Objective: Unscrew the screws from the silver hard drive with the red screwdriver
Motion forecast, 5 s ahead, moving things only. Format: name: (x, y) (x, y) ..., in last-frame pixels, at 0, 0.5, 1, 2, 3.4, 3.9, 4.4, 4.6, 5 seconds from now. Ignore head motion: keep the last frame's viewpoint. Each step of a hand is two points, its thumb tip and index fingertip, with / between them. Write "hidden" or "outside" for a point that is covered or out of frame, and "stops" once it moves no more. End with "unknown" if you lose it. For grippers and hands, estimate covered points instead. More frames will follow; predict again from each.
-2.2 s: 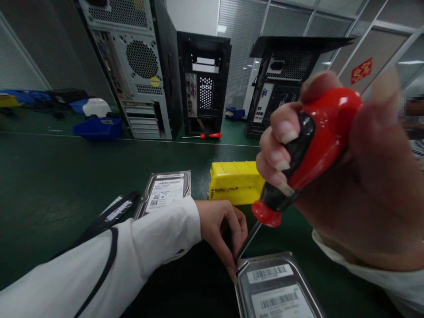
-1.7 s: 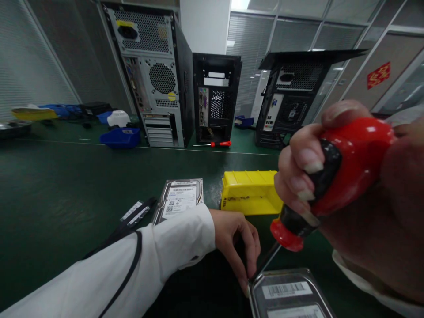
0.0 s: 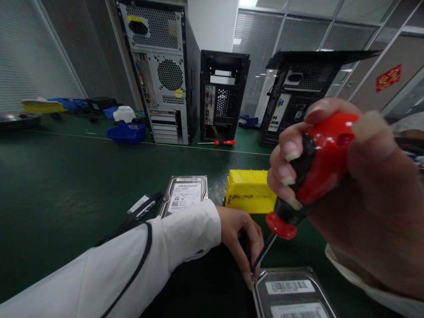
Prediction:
red and black screwdriver: (310, 172) hidden hidden hidden hidden hidden hidden hidden (332, 174)

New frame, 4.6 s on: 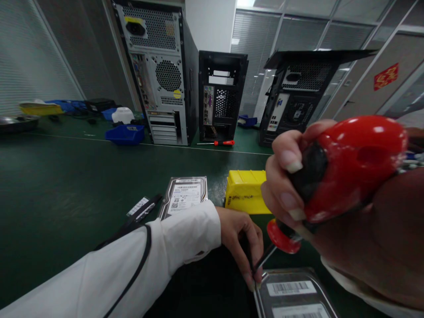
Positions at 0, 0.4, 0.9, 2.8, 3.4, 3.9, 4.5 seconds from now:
red and black screwdriver: hidden (330, 175) (311, 172) (322, 178) hidden hidden hidden
left hand: (247, 288)/(257, 280) (244, 287)/(257, 283) (250, 286)/(254, 272) unknown

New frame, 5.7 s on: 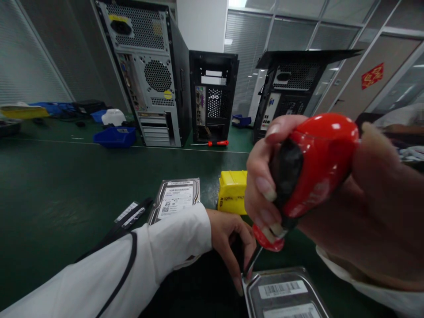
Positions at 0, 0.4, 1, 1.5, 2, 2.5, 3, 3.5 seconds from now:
left hand: (238, 289)/(246, 276) (241, 289)/(250, 287) (241, 288)/(251, 285) (243, 289)/(253, 286) (242, 291)/(248, 278) (244, 295)/(251, 284) (263, 288)/(256, 278) (262, 290)/(257, 285)

